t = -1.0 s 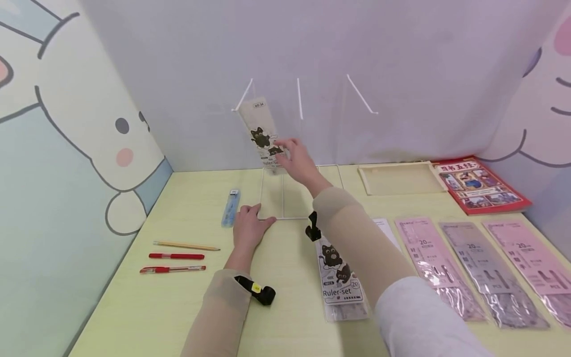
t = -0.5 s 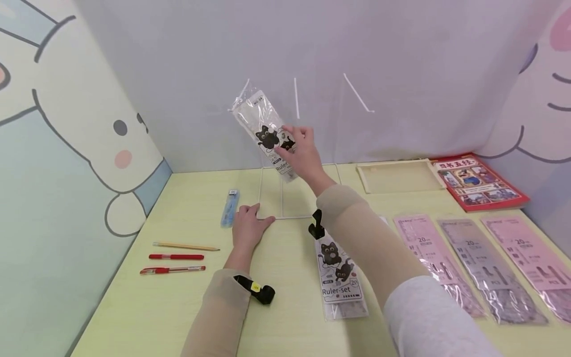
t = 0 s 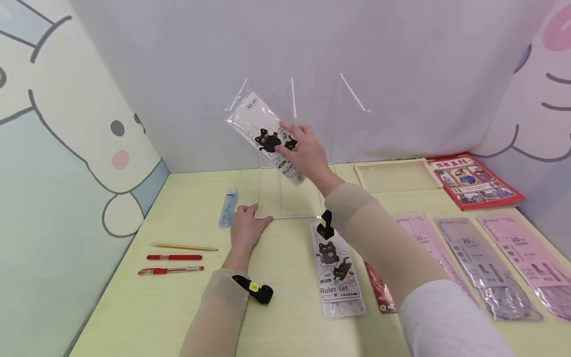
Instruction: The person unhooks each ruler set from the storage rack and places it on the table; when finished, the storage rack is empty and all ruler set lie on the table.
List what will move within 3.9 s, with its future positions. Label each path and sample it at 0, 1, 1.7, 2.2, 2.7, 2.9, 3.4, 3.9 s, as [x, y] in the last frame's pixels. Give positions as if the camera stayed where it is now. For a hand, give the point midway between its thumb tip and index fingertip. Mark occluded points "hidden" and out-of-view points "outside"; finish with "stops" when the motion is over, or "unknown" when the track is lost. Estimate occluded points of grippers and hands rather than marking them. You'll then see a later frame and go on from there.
white ruler set with black cats: [269, 140] [270, 149] [298, 172] [305, 199] [302, 228] [301, 241] [295, 267] [289, 273]
right hand: [277, 133] [282, 143] [305, 165] [310, 188] [306, 218] [304, 233] [299, 261] [297, 272]

